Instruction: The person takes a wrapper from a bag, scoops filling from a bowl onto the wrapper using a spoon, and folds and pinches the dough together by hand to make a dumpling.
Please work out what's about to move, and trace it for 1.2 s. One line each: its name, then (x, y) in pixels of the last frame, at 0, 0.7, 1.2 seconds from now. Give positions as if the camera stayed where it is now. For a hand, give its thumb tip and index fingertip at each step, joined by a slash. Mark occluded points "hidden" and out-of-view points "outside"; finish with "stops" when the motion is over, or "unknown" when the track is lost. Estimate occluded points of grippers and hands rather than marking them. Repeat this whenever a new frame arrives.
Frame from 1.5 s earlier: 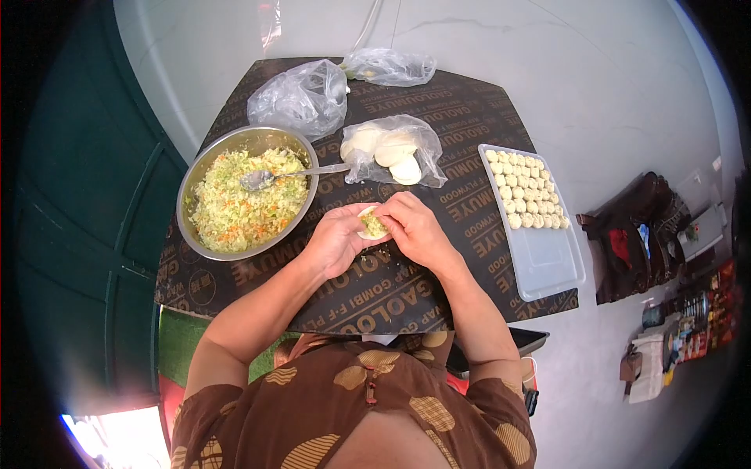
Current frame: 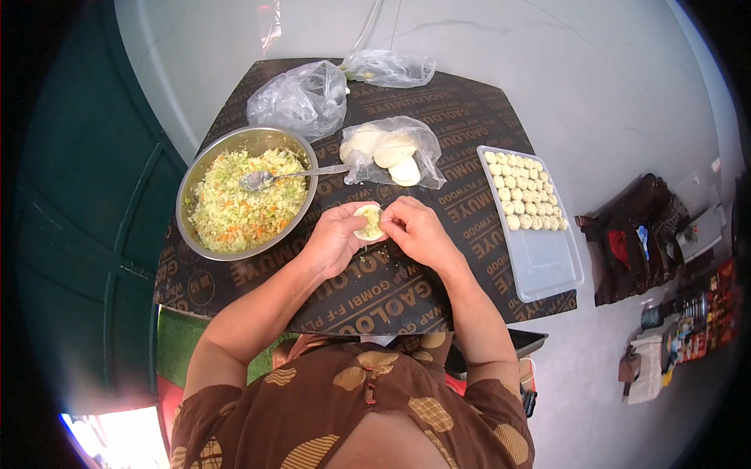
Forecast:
right hand: (387, 224)/(391, 223) (378, 227)/(384, 220) (394, 211)/(393, 207)

